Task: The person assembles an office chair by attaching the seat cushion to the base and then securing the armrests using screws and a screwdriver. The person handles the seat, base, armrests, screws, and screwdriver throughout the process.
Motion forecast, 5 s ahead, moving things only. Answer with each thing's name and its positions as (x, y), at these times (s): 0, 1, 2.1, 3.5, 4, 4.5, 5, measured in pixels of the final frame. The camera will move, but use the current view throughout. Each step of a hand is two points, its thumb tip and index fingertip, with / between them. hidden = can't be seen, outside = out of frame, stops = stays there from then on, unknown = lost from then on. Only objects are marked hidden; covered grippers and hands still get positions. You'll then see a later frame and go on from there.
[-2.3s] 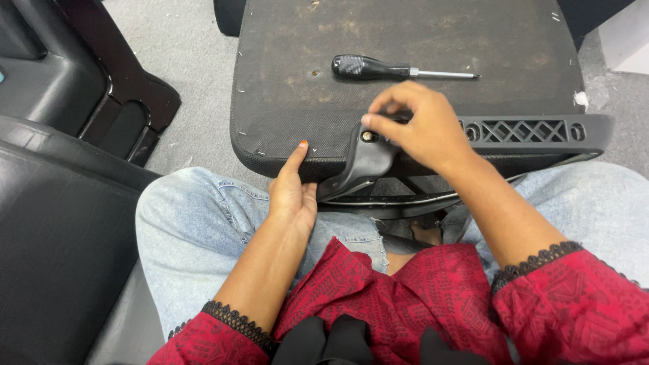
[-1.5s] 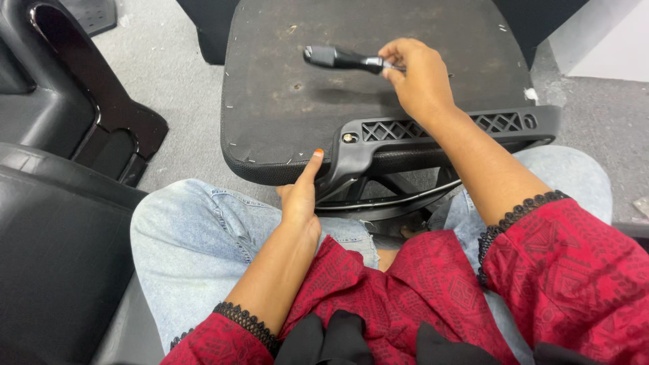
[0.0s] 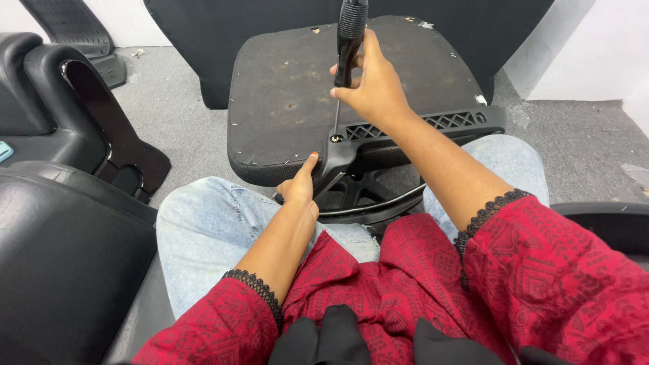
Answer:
brass-colored screw: (336, 138) (346, 142) (349, 138) stops
left hand: (315, 155)/(286, 187) (297, 159)/(292, 162) (300, 161)/(293, 160) (299, 163)/(290, 159) (299, 163)/(285, 166) stops
right hand: (335, 91)/(350, 34) (347, 64)/outside (355, 75)/outside (348, 71)/outside (350, 58)/outside (345, 54)/outside (333, 51)/outside

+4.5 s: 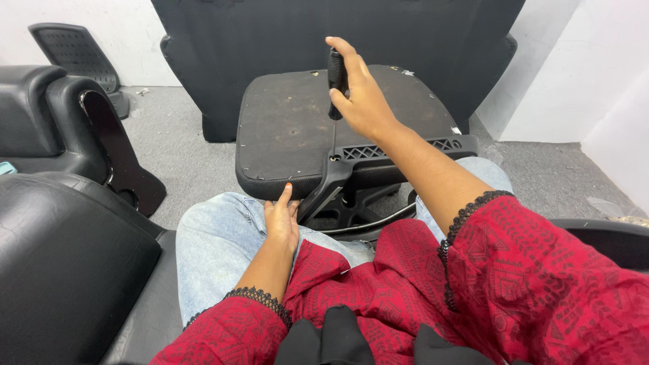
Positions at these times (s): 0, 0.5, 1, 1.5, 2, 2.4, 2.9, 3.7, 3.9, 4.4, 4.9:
right hand: (330, 90)/(328, 34) (320, 88)/(316, 38) (338, 97)/(333, 38) (332, 91)/(324, 37) (325, 88)/(323, 41) (322, 86)/(333, 43) (313, 96)/(313, 46) (321, 86)/(325, 40) (318, 89)/(318, 40) (322, 86)/(326, 36) (317, 97)/(308, 44)

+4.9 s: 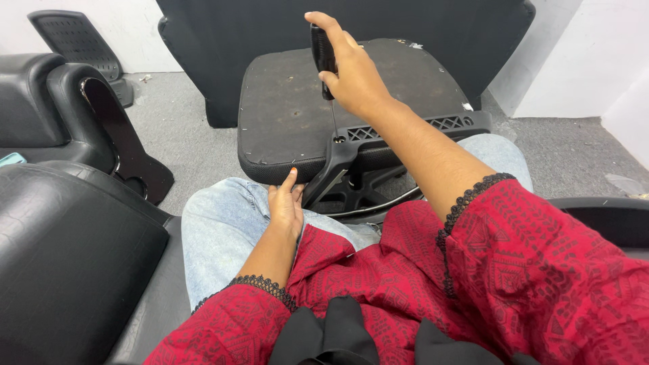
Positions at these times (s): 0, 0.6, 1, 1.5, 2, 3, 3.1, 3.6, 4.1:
right hand: (321, 76)/(309, 17) (318, 67)/(323, 16) (339, 73)/(329, 8) (323, 77)/(323, 9) (331, 78)/(328, 12) (325, 86)/(329, 22) (325, 80)/(332, 18) (324, 65)/(333, 18) (324, 72)/(333, 16)

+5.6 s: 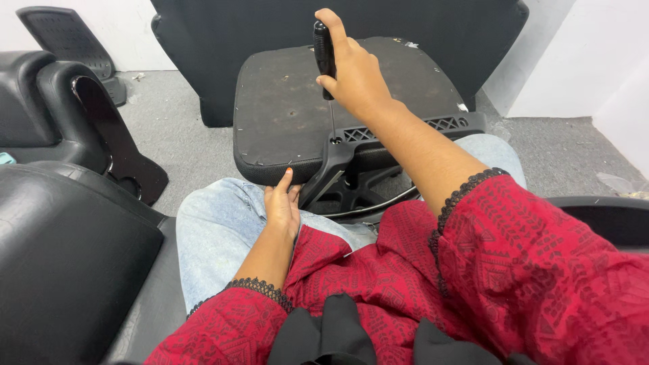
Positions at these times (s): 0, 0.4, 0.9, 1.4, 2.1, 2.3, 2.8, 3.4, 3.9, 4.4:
right hand: (320, 79)/(320, 12) (318, 61)/(326, 8) (326, 78)/(313, 13) (329, 75)/(328, 9) (325, 70)/(331, 12) (319, 74)/(324, 16) (315, 83)/(312, 23) (323, 75)/(330, 16) (321, 74)/(326, 15) (323, 70)/(329, 19)

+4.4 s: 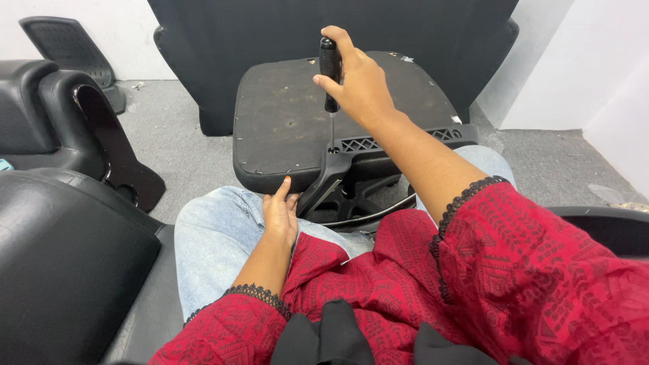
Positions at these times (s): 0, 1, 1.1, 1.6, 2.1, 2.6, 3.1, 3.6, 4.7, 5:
black-handled screwdriver: (332, 98) (326, 100) (327, 101) (329, 99) (330, 100) (335, 101) (326, 102) (319, 102) (326, 100) (325, 101)
right hand: (321, 81)/(328, 33) (320, 98)/(313, 36) (318, 98)/(316, 38) (320, 92)/(328, 30) (323, 86)/(327, 31) (320, 84)/(334, 39) (309, 90)/(313, 39) (319, 97)/(298, 38) (318, 97)/(319, 34) (313, 94)/(316, 33)

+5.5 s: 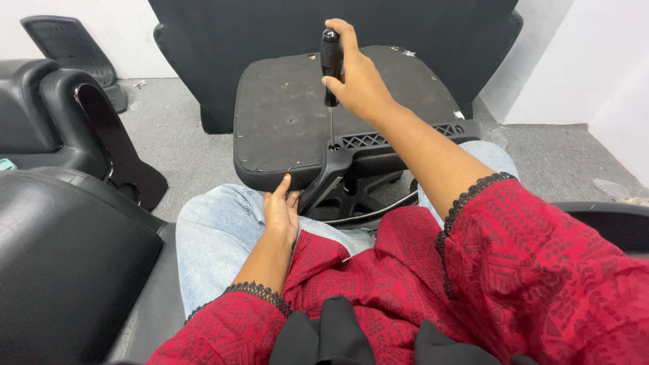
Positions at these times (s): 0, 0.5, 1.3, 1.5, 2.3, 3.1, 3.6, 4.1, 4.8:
right hand: (325, 82)/(333, 24) (322, 86)/(329, 28) (324, 90)/(333, 27) (330, 71)/(329, 22) (325, 81)/(319, 24) (315, 89)/(318, 34) (323, 90)/(326, 30) (316, 88)/(325, 27) (321, 84)/(324, 25)

